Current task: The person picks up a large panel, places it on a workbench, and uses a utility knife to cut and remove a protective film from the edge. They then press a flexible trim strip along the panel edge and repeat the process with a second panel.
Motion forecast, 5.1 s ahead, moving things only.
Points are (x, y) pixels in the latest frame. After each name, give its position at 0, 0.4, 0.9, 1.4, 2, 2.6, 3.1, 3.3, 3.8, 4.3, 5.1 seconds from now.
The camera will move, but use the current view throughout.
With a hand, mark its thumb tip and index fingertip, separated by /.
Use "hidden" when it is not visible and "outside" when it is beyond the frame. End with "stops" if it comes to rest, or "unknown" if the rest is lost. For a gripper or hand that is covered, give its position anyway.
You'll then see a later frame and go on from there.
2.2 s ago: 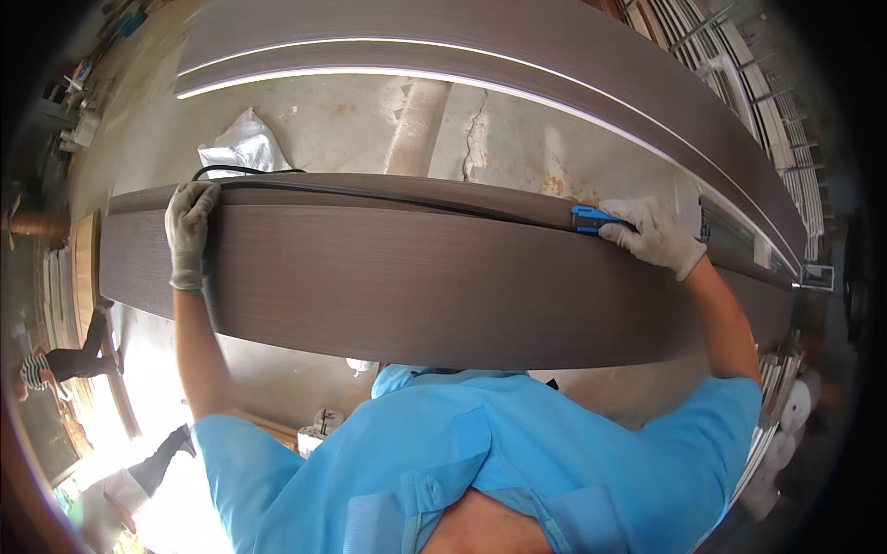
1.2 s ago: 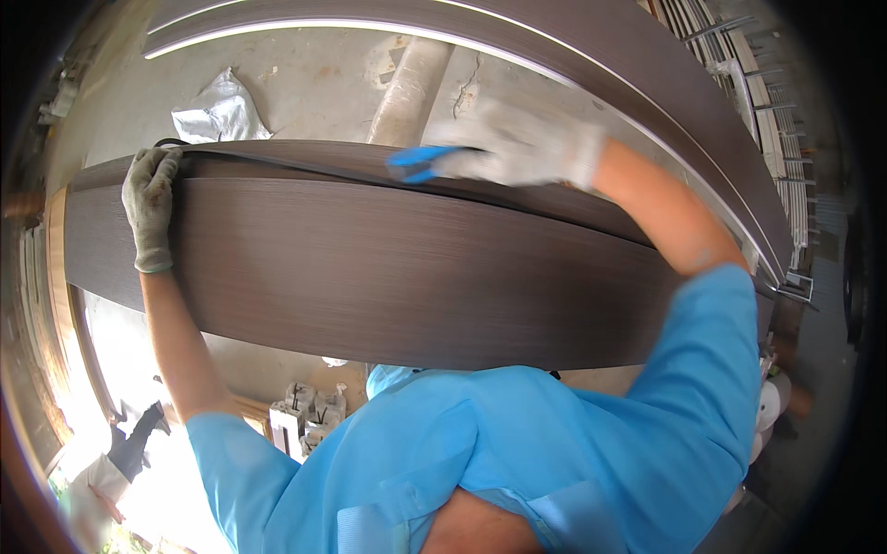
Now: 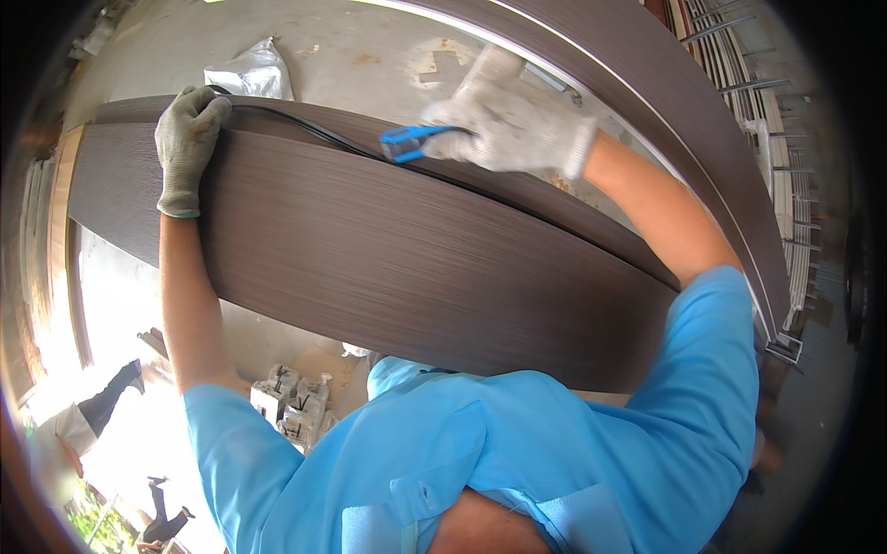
blue utility knife: (420, 141) (497, 167) (405, 129) (436, 143) (456, 154) (311, 120) (202, 99) (170, 98) (141, 98) (128, 100) (116, 108)
long black rubber trim strip: (416, 169) (396, 161) (322, 129) (228, 111) (244, 124) (245, 133) (196, 123) (184, 120) (164, 122) (156, 121) (201, 122)
left hand: (222, 100)/(216, 106) (223, 100)/(221, 101) (236, 102)/(236, 107) (103, 101)/(105, 107) (103, 127)/(111, 115) (102, 118)/(112, 118) (113, 115)/(121, 113) (114, 111)/(124, 112) (109, 115)/(122, 116) (115, 116)/(128, 116) (108, 126)/(122, 122)
right hand: (425, 152)/(442, 141) (507, 179)/(504, 166) (404, 140)/(414, 119) (436, 156)/(440, 135) (449, 164)/(461, 142) (303, 129)/(321, 109) (192, 109)/(214, 88) (160, 107)/(182, 88) (134, 106)/(152, 93) (124, 110)/(138, 96) (112, 114)/(134, 100)

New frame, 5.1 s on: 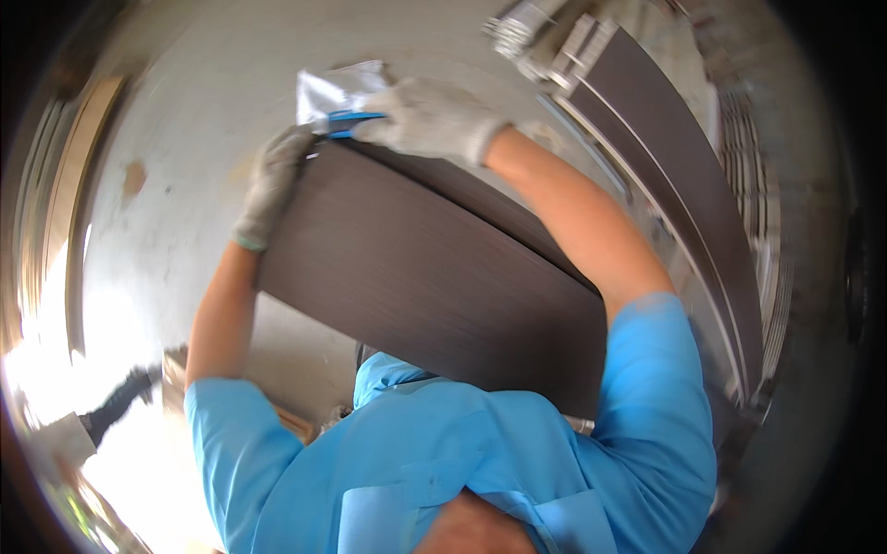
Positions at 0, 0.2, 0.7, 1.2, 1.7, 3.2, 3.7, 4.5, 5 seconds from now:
blue utility knife: (353, 123) (447, 172) (656, 311) (500, 193) (296, 114) (265, 189) (290, 224) (321, 227) (372, 338)
long black rubber trim strip: (506, 233) (552, 272) (601, 302) (510, 224) (444, 186) (521, 233) (480, 200) (449, 182) (604, 286)
short black rubber trim strip: hidden hidden hidden hidden hidden hidden (237, 147) (216, 150) (251, 32)
left hand: (301, 133)/(315, 135) (287, 128)/(300, 130) (270, 131)/(274, 114) (303, 126)/(316, 113) (254, 96)/(282, 86) (282, 144)/(315, 160) (252, 147)/(265, 173) (241, 153)/(246, 181) (260, 33)/(275, 25)
right hand: (360, 136)/(384, 130) (465, 192)/(478, 187) (653, 322)/(655, 306) (506, 207)/(510, 191) (300, 128)/(310, 102) (235, 228)/(250, 211) (266, 223)/(293, 225) (302, 226)/(322, 233) (364, 333)/(359, 337)

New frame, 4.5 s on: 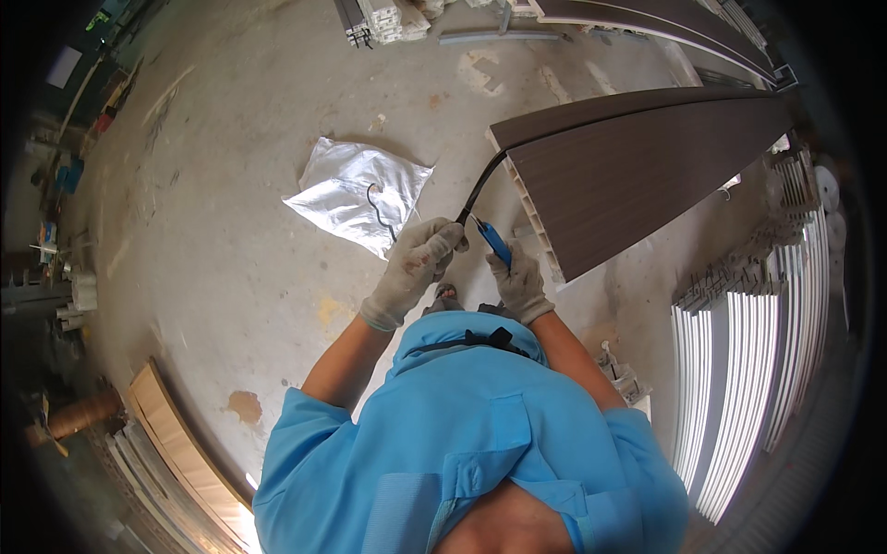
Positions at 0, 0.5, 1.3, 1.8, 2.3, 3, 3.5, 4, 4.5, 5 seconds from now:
dark brown wood-grain panel: (672, 143) (672, 143) (672, 143) (672, 143) (672, 143) (672, 143) (672, 143) (672, 143) (672, 143) (677, 114)
blue utility knife: (496, 245) (580, 283) (807, 184) hidden (792, 105) (768, 278) (782, 284) (780, 312) stops
short black rubber trim strip: (460, 238) (334, 150) hidden (810, 151) (785, 68) (728, 58) (689, 90) stops
left hand: (455, 232)/(465, 252) (341, 144)/(340, 130) unknown
right hand: (487, 257)/(498, 249) (569, 287)/(567, 294) (805, 167)/(791, 153) unknown

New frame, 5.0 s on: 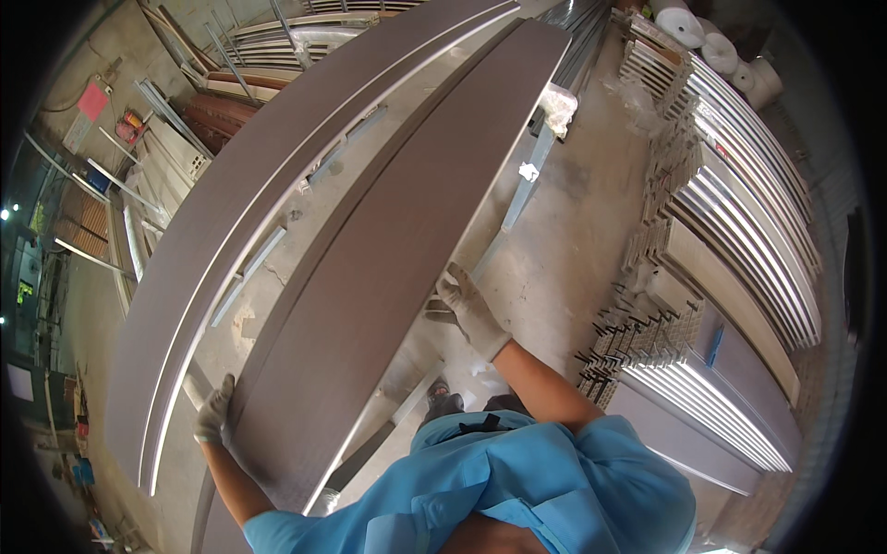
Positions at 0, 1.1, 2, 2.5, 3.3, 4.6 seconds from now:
dark brown wood-grain panel: (367, 284) (405, 349) (675, 482) (706, 503) (730, 496) (737, 483)
long black rubber trim strip: (326, 229) (368, 323) (684, 470) (721, 486) (746, 474) (746, 467)
left hand: (228, 375)/(233, 397) (257, 523)/(246, 502) outside outside (717, 474)/(709, 456) (738, 461)/(731, 450)
right hand: (442, 281)/(442, 265) (490, 279)/(456, 268) (710, 465)/(684, 436) (719, 505)/(704, 485) (731, 512)/(723, 502) (735, 501)/(729, 497)

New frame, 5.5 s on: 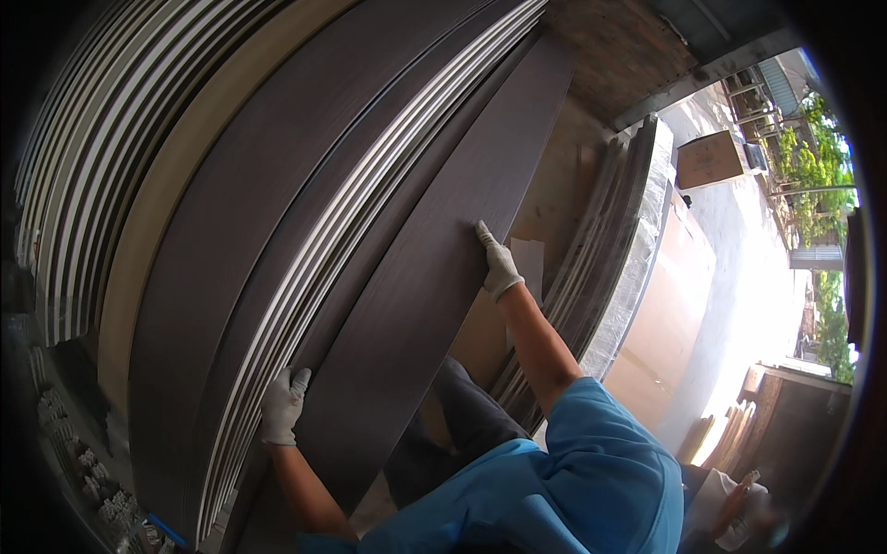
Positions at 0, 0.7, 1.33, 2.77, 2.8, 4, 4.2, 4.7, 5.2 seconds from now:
dark brown wood-grain panel: (409, 291) (387, 311) (391, 324) (345, 367) (340, 369) (313, 402) stops
long black rubber trim strip: (374, 270) (367, 301) (368, 302) (332, 342) (328, 343) (262, 418) (262, 418) hidden hidden
left hand: (309, 367)/(294, 368) (318, 340)/(304, 344) (320, 403)/(331, 407) (364, 402)/(365, 398) (354, 410)/(361, 404) outside outside/(376, 551) (414, 543)/(421, 532) (400, 551)/(404, 542)
right hand: (478, 222)/(471, 236) (450, 240)/(457, 259) (447, 248)/(458, 267) (456, 298)/(459, 294) (445, 301)/(448, 295) (278, 499)/(269, 488) (287, 511)/(273, 504) (296, 495)/(288, 488) (281, 526)/(270, 525)

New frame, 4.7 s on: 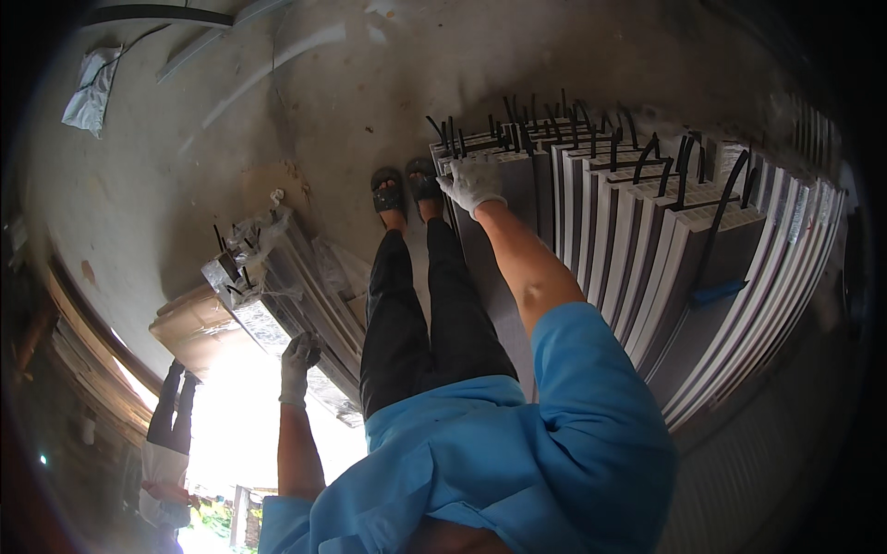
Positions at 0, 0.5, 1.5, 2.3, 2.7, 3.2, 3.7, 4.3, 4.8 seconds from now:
blue utility knife: (718, 292) (718, 292) (706, 103) hidden hidden hidden hidden hidden hidden
left hand: (303, 334)/(309, 332) (293, 313)/(299, 309) (166, 106)/(184, 103) unknown
right hand: (441, 180)/(454, 165) (459, 203)/(471, 168) (704, 101)/(677, 90) unknown

